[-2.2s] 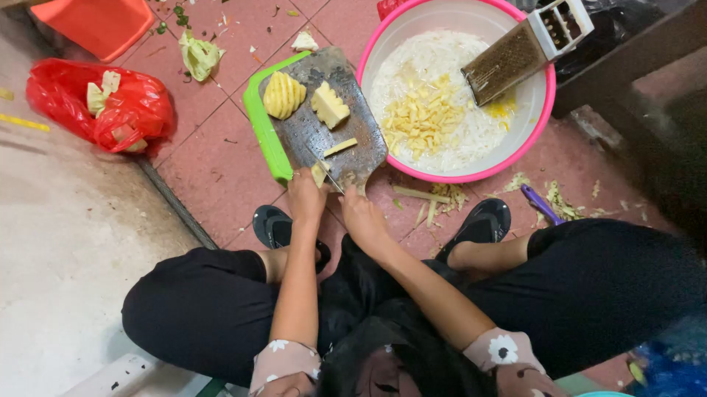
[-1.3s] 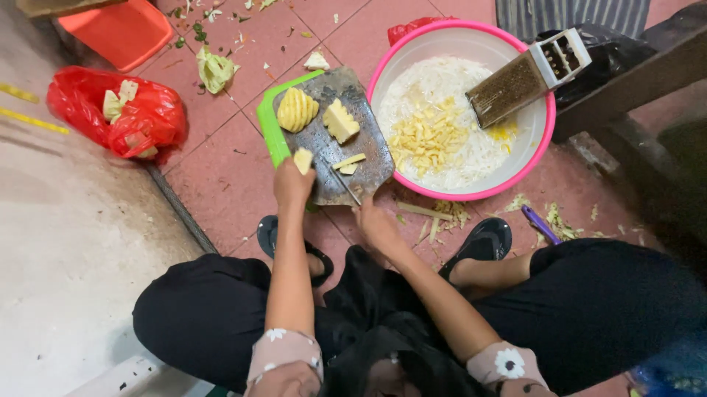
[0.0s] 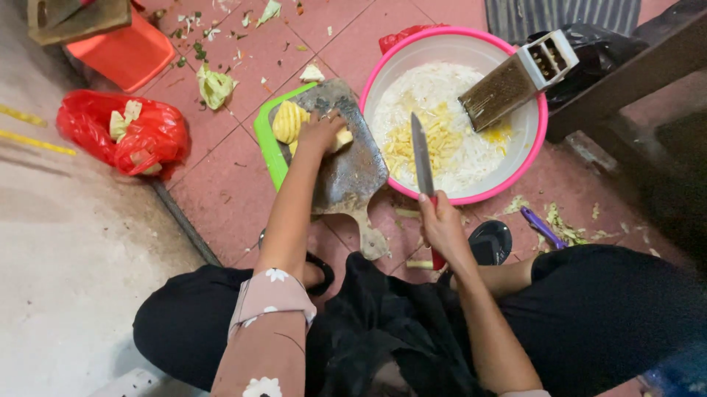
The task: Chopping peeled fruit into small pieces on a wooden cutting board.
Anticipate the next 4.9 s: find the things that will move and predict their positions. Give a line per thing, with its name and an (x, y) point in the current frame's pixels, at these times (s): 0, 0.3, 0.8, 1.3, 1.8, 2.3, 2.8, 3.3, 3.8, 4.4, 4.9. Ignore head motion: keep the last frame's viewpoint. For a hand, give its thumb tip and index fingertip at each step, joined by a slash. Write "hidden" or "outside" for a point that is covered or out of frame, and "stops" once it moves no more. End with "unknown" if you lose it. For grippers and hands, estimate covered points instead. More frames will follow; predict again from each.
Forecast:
red-handled kitchen knife: (424, 176) (415, 172) (369, 201) (358, 208) (366, 200) (356, 191) (340, 174) (343, 172) (342, 177) (346, 179) (376, 156)
long peeled pineapple wedge: (341, 138) (351, 148) (336, 181) (332, 181) (333, 176) (330, 172) (331, 171) (332, 173) (331, 174) (327, 181) (315, 182)
left hand: (329, 134)/(343, 125) (342, 138)/(344, 133) (341, 201)/(321, 189) (338, 201)/(317, 191) (340, 186)/(328, 163) (340, 184)/(325, 156) (340, 184)/(325, 162) (340, 183)/(326, 163) (338, 184)/(326, 164) (337, 193)/(320, 171) (356, 181)/(356, 159)
right hand: (422, 198)/(423, 207) (412, 199)/(417, 207) (377, 225)/(387, 230) (369, 236)/(381, 239) (372, 227)/(381, 230) (364, 218)/(374, 222) (364, 206)/(368, 208) (363, 196)/(365, 198) (359, 190)/(361, 191) (359, 203)/(368, 205) (374, 188)/(383, 194)

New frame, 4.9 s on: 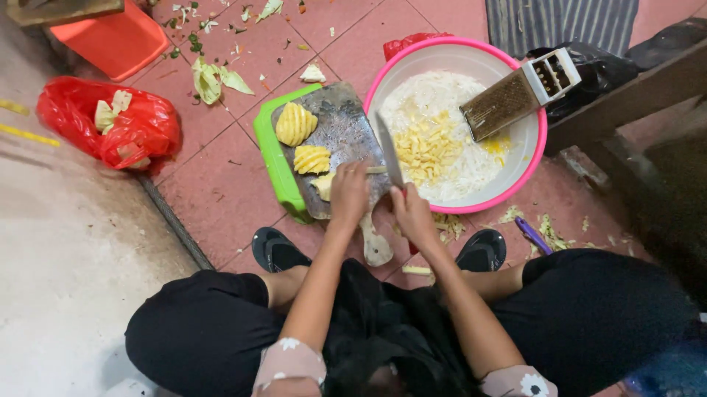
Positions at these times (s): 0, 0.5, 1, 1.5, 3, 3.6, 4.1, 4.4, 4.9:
red-handled kitchen knife: (392, 160) (445, 153) (375, 199) (376, 198) (365, 191) (384, 178) (420, 213) (403, 178) (370, 192)
long peeled pineapple wedge: (323, 185) (323, 185) (347, 180) (355, 193) (348, 178) (337, 182) (338, 178) (342, 177) (345, 174)
pineapple core strip: (376, 170) (418, 244) (418, 244) (418, 244) (418, 244) (418, 244) (418, 244) (418, 244) hidden
small pineapple sliver: hidden hidden hidden hidden hidden (361, 175) (365, 227) hidden hidden
left hand: (367, 183)/(369, 161) (395, 199)/(397, 190) (349, 194)/(337, 174) (348, 208)/(338, 186) (348, 192)/(334, 169) (328, 185)/(323, 172) (333, 190)/(330, 171) (341, 194)/(333, 170) (347, 187)/(334, 169)
right hand: (390, 192)/(397, 198) (438, 179)/(438, 187) (382, 225)/(391, 228) (382, 221)/(390, 224) (372, 215)/(381, 220) (395, 205)/(408, 208) (441, 206)/(440, 200) (414, 198)/(430, 198) (377, 212)/(389, 214)

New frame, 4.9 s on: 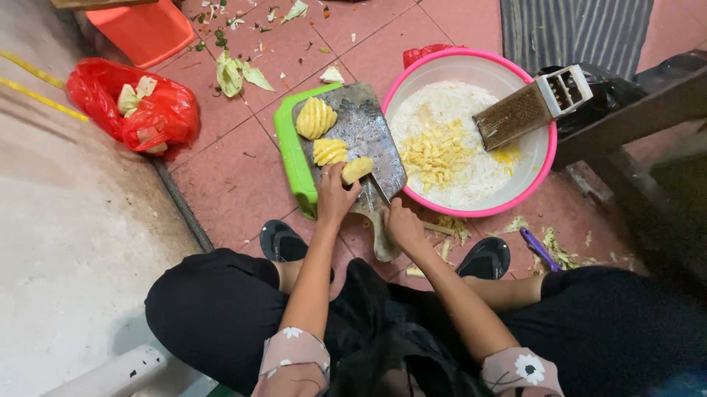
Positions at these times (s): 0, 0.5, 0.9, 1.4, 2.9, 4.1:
red-handled kitchen knife: (379, 190) (387, 179) (374, 179) (392, 177) (382, 173) (379, 174)
left hand: (356, 183)/(345, 164) (359, 178)/(346, 159) (365, 181)/(358, 158) (369, 187)/(363, 170) (369, 181)/(356, 158) (324, 181)/(304, 175)
right hand: (384, 210)/(395, 213) (393, 206)/(403, 214) (383, 209)/(393, 215) (396, 203)/(406, 210) (389, 196)/(398, 205) (383, 190)/(393, 197)

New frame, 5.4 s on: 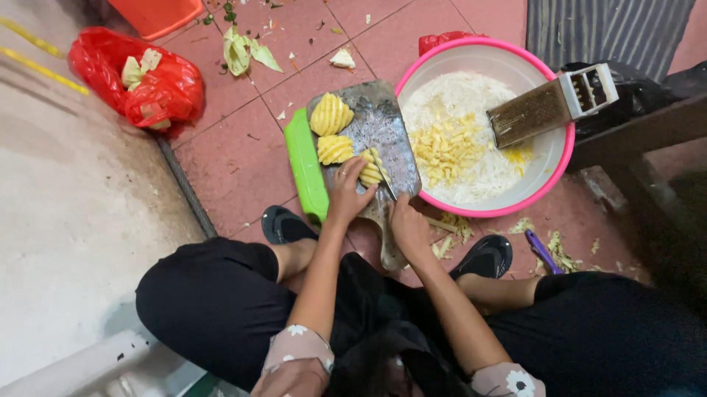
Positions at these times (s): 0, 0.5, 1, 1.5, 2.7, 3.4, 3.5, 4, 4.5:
red-handled kitchen knife: (386, 182) (387, 187) (392, 181) (385, 169) (393, 181) (393, 185) (392, 185) (380, 169) (394, 193)
right hand: (391, 205)/(400, 210) (394, 208)/(403, 208) (401, 208)/(411, 216) (396, 194)/(407, 201) (403, 208)/(413, 214) (403, 215)/(414, 222) (403, 215)/(415, 222) (390, 195)/(398, 202) (402, 217)/(412, 221)

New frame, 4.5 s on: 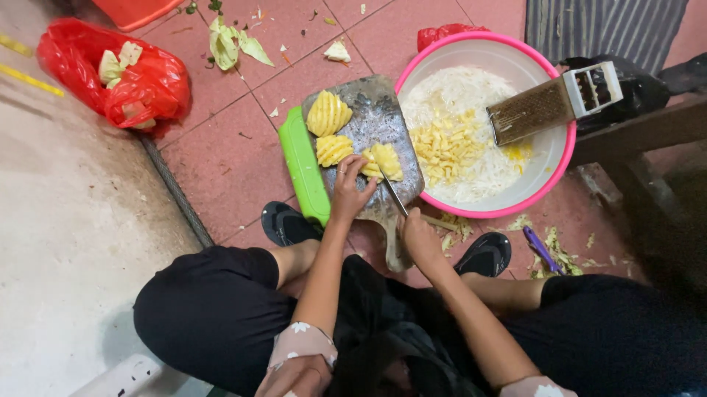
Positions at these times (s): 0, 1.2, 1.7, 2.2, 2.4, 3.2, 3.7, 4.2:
red-handled kitchen knife: (394, 195) (396, 188) (395, 183) (394, 185) (392, 183) (396, 179) (408, 158) (485, 133)
left hand: (376, 178)/(367, 159) (352, 169)/(352, 166) (375, 176)/(361, 161) (371, 177)/(360, 162) (371, 178)/(360, 163) (372, 178)/(363, 168) (374, 179)/(362, 169) (392, 129)/(391, 116)
right hand: (403, 220)/(413, 223) (405, 211)/(416, 215) (417, 204)/(428, 203) (429, 202)/(429, 201) (429, 199)/(428, 197) (434, 192)/(430, 185) (441, 162)/(440, 155) (475, 174)/(483, 167)

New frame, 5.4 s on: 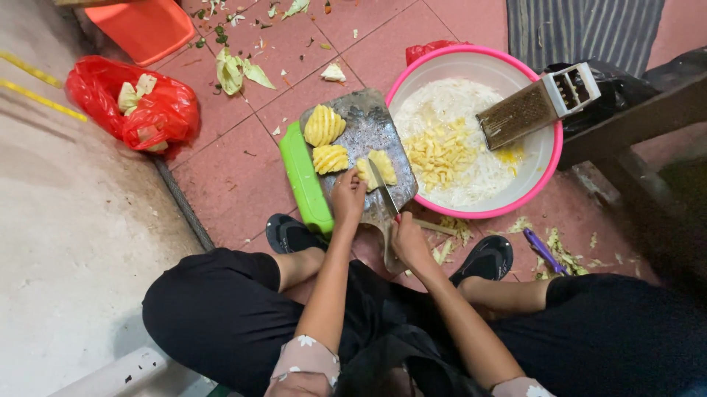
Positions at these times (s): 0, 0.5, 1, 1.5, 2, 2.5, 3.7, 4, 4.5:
red-handled kitchen knife: (386, 193) (386, 190) (385, 194) (372, 170) (371, 178) (378, 181) (387, 193) (388, 198) (390, 203)
right hand: (394, 223)/(401, 225) (394, 223)/(402, 226) (395, 227)/(402, 232) (378, 200)/(386, 204) (379, 206)/(389, 207) (386, 208)/(397, 211) (391, 220)/(401, 224) (395, 228)/(405, 234) (397, 231)/(408, 235)

